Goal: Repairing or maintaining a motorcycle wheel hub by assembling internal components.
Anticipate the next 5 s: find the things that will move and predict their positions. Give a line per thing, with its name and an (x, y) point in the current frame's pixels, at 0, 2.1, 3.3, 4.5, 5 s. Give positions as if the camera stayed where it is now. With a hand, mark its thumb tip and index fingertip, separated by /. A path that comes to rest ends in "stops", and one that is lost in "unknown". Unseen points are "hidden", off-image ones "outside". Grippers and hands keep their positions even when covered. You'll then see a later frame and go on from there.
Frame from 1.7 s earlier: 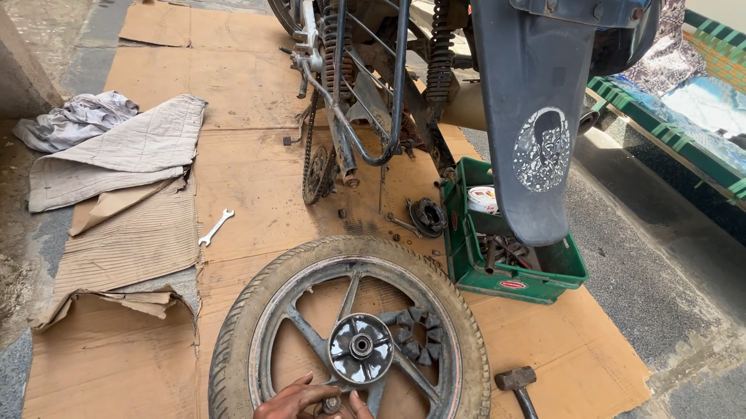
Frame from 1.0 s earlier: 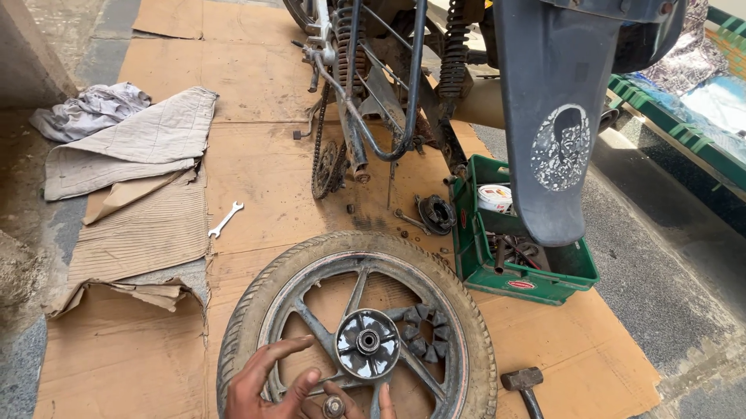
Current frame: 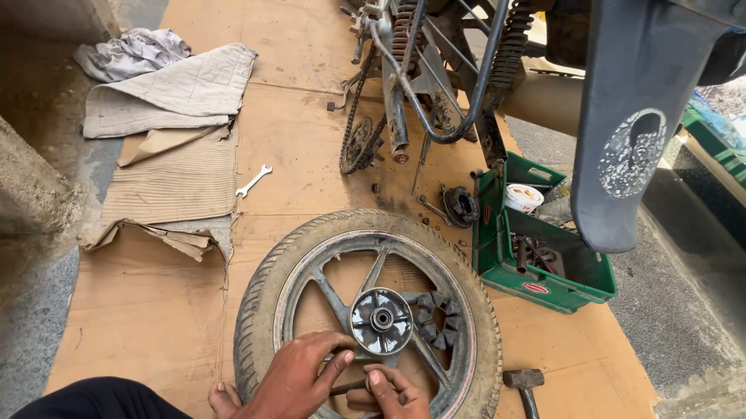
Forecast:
long steel axle bolt: (350, 386) (385, 364) (403, 368) (443, 349) (440, 346)
left hand: (351, 355)/(351, 345) outside (421, 417)/(419, 400) outside/(478, 411) (492, 376)/(469, 354)
right hand: (375, 377)/(367, 373) (376, 400)/(379, 381) (396, 373)/(403, 361) (518, 372)/(452, 348) (510, 367)/(450, 344)

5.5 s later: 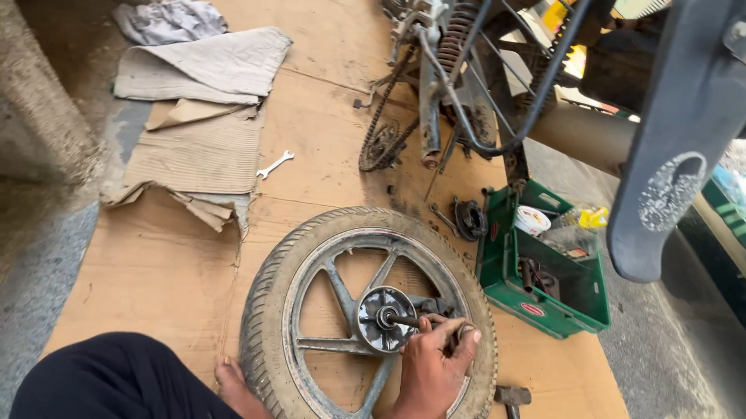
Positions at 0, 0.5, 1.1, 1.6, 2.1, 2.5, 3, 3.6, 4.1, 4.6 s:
long steel axle bolt: (420, 324) (418, 328) (416, 328) (413, 323) (427, 326) (440, 332) (429, 325) (417, 322) (413, 329) (414, 332)
left hand: (477, 332)/(470, 327) (472, 347)/(463, 330) (475, 352)/(469, 343) (433, 248)/(438, 260) (446, 283)/(444, 291) (456, 272)/(450, 280) (453, 266)/(449, 282) (445, 271)/(446, 282) (447, 276)/(443, 285) (427, 287)/(423, 296)
right hand: (475, 332)/(439, 318) (477, 346)/(445, 325) (477, 334)/(428, 325) (403, 359)/(409, 342) (425, 357)/(430, 348) (444, 368)/(446, 362) (436, 365)/(437, 358) (426, 362)/(427, 355) stops

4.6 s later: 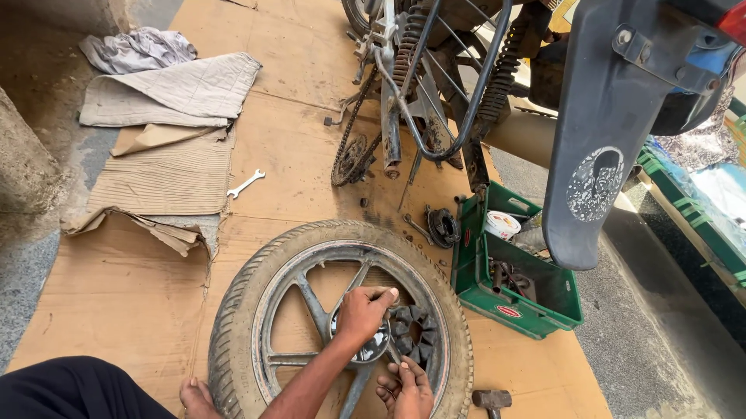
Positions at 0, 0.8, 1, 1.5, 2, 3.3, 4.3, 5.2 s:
long steel axle bolt: (390, 338) (380, 340) (383, 335) (382, 303) (366, 307) (368, 298) (381, 305) (403, 271)
left hand: (395, 291)/(393, 301) (398, 296)/(395, 299) (395, 293)/(391, 291) (368, 327)/(367, 328) (335, 322)/(334, 328) (330, 324)/(326, 316) (304, 328)/(270, 310) (337, 314)/(361, 318)
right hand: (405, 365)/(404, 361) (387, 364)/(385, 359) (386, 361)/(384, 356) (381, 250)/(386, 241) (361, 292)/(384, 283) (366, 252)/(379, 263) (392, 308)/(423, 298) (398, 253)/(404, 252)

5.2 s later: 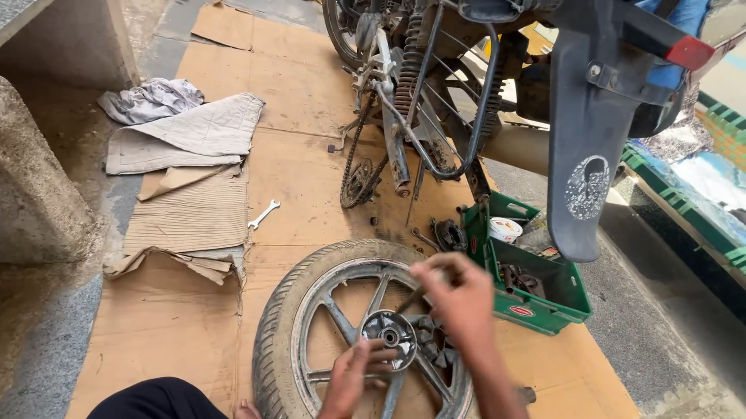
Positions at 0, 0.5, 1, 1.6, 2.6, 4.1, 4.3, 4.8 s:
long steel axle bolt: (420, 292) (270, 280) (257, 298) (266, 314) stops
black rubber hub damper ring: (434, 340) (434, 340) (434, 340) (440, 331) (443, 326) (392, 326) stops
left hand: (360, 340)/(383, 342) (292, 314)/(283, 319) (240, 330)/(238, 321) (297, 318)/(251, 305) (313, 335)/(310, 311) (317, 338)/(300, 323) (318, 337)/(300, 327) (315, 339)/(298, 329)

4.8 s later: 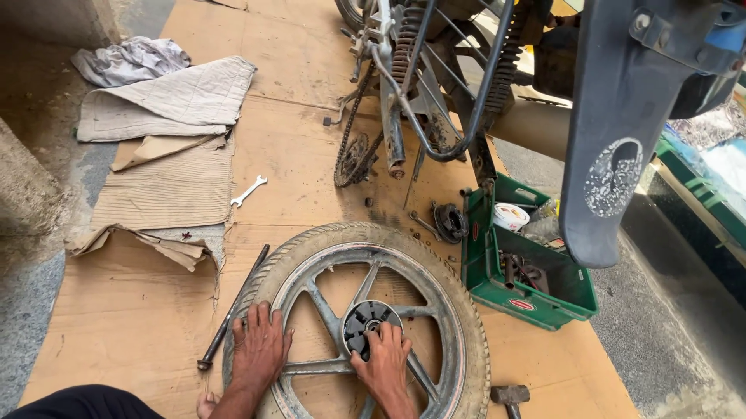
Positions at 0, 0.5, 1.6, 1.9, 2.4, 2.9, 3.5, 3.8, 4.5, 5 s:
left hand: (289, 331)/(271, 319) (357, 341)/(351, 314) (358, 343)/(354, 313) (360, 343)/(359, 314) (362, 342)/(355, 317) (361, 345)/(353, 321) (361, 337)/(350, 316) (363, 339)/(349, 317) (350, 321)/(354, 314) (354, 324)/(352, 316)
right hand: (355, 356)/(367, 333) (382, 343)/(393, 323) (382, 354)/(390, 329) (376, 350)/(397, 318) (372, 345)/(392, 326) (384, 340)/(391, 310) (388, 331)/(394, 308) stops

